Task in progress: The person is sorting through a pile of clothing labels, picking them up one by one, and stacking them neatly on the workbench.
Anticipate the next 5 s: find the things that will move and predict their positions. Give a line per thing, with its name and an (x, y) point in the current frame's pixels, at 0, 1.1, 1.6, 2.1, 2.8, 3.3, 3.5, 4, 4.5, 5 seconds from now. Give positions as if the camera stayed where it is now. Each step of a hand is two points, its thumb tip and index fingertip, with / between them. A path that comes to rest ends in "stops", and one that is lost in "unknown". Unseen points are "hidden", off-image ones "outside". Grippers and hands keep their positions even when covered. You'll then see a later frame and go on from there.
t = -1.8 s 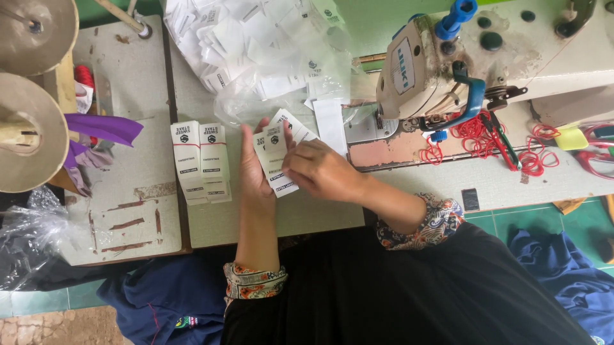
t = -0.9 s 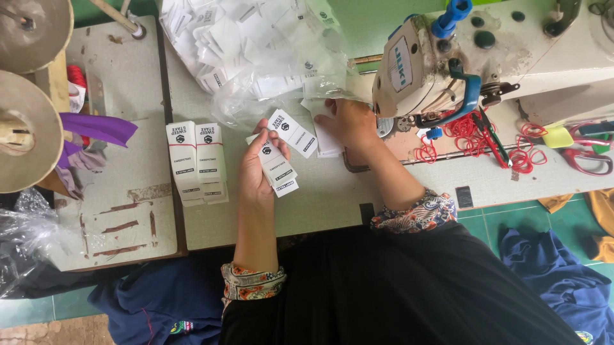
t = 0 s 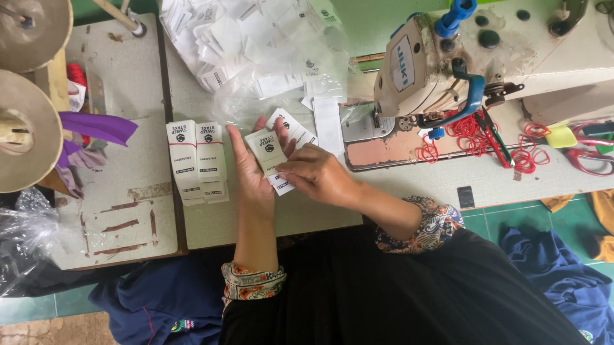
white clothing label: (268, 153) (275, 164) (275, 164) hidden hidden hidden hidden hidden hidden hidden
white clothing label: (328, 125) (326, 130) (326, 133) (268, 158) (275, 157) (275, 158) (275, 158) hidden hidden hidden
white clothing label: hidden hidden hidden hidden hidden (327, 130) (325, 130) (301, 132) (275, 159) (275, 161)
left hand: (228, 132)/(263, 118) (263, 135)/(266, 125) (264, 134)/(267, 124) (235, 131)/(263, 121) (267, 136)/(251, 118) (272, 138)/(260, 120) (271, 138)/(261, 121) (266, 132)/(265, 121) stops
right hand: (282, 171)/(278, 169) (320, 119)/(333, 107) (321, 110)/(324, 105) (282, 180)/(280, 180) (311, 136)/(305, 128) (321, 117)/(333, 112) (321, 116)/(332, 107) (303, 119)/(298, 119) (287, 183)/(284, 171) (322, 121)/(332, 110)

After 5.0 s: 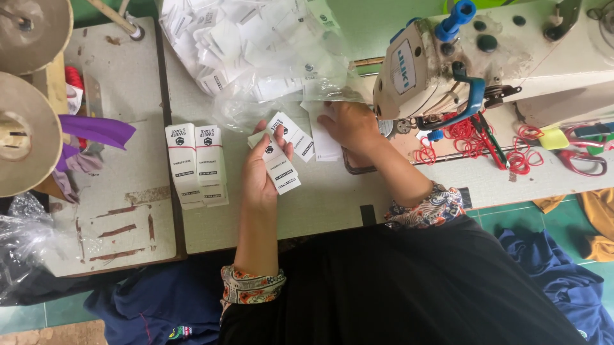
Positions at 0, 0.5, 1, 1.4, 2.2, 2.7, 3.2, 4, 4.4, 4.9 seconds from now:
white clothing label: (324, 132) (320, 135) (275, 157) (275, 163) (275, 163) (275, 163) (275, 164) (275, 163) hidden hidden
white clothing label: hidden hidden hidden hidden (322, 143) (322, 144) (324, 143) (323, 142) (310, 139) (280, 164)
left hand: (265, 135)/(263, 123) (265, 135)/(264, 124) (259, 133)/(264, 124) (266, 134)/(262, 123) (265, 134)/(263, 124) (265, 135)/(263, 125) (265, 135)/(263, 124) (266, 136)/(265, 124) (279, 134)/(283, 126) (267, 131)/(278, 124)
right hand: (322, 122)/(331, 111) (313, 117)/(314, 111) (283, 176)/(281, 177) (331, 118)/(332, 109) (323, 124)/(327, 109) (321, 129)/(327, 117) (320, 126)/(324, 114) (318, 123)/(321, 117) (310, 124)/(312, 123) (295, 185)/(294, 182)

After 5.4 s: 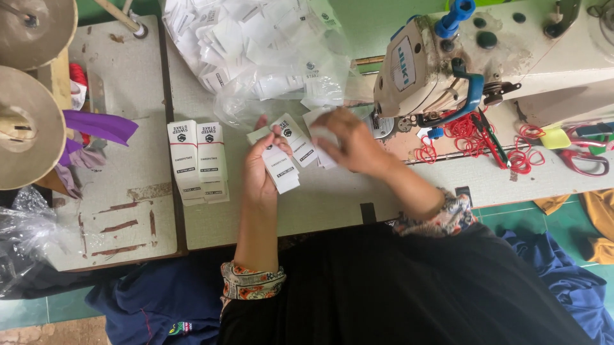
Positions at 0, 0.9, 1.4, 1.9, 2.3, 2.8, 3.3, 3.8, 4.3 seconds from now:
white clothing label: hidden (294, 135) (279, 162) (280, 162) (282, 162) hidden hidden hidden hidden
white clothing label: hidden hidden hidden (324, 140) (322, 134) (278, 157) (280, 161) stops
left hand: (271, 136)/(265, 117) (267, 126)/(279, 119) (270, 133)/(267, 121) (272, 133)/(270, 121) (271, 132)/(268, 119) (262, 130)/(270, 121) (270, 131)/(269, 122) (270, 129)/(275, 124) (269, 130)/(277, 125)
right hand: (312, 141)/(310, 133) (303, 151)/(303, 149) (325, 121)/(320, 104) (319, 128)/(309, 116) (314, 110)/(314, 108) (294, 181)/(292, 181) (295, 164)/(291, 160) (320, 124)/(318, 112) (320, 122)/(315, 118)

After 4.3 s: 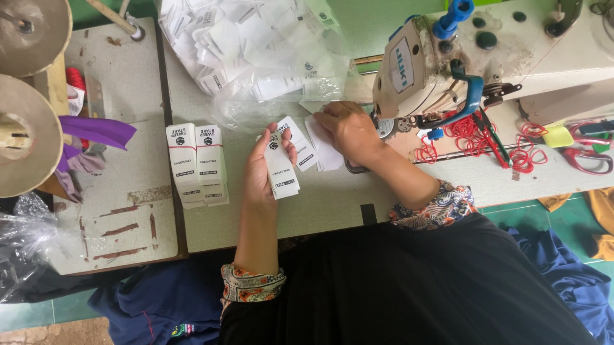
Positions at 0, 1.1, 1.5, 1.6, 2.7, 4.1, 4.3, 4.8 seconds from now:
white clothing label: (324, 141) (324, 130) (278, 163) (278, 162) (280, 164) hidden hidden hidden
white clothing label: hidden hidden hidden (322, 142) (321, 143) (273, 157) (278, 160) (278, 158)
white clothing label: hidden hidden hidden hidden hidden (321, 131) (321, 131) (324, 144)
left hand: (269, 131)/(277, 126) (267, 130)/(278, 126) (266, 135)/(268, 126) (266, 133)/(267, 125) (276, 136)/(275, 123) (261, 133)/(263, 122) (267, 135)/(262, 123) (281, 147)/(269, 125)
right hand: (319, 123)/(315, 119) (319, 117)/(315, 121) (302, 158)/(296, 155) (318, 130)/(313, 124) (328, 126)/(320, 123) (283, 182)/(277, 180) (293, 175)/(286, 157) (325, 129)/(323, 121)

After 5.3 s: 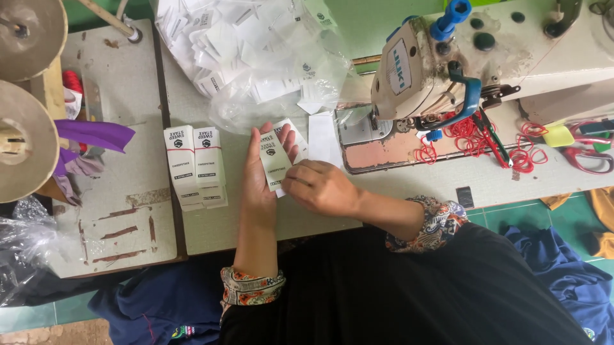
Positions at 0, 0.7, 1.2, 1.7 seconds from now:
white clothing label: (324, 139) (324, 143) (313, 140) (276, 161)
left hand: (252, 132)/(269, 125) (267, 137)/(266, 126) stops
right hand: (286, 184)/(286, 185) (325, 130)/(325, 114) (314, 127)/(313, 127) (293, 173)/(289, 161)

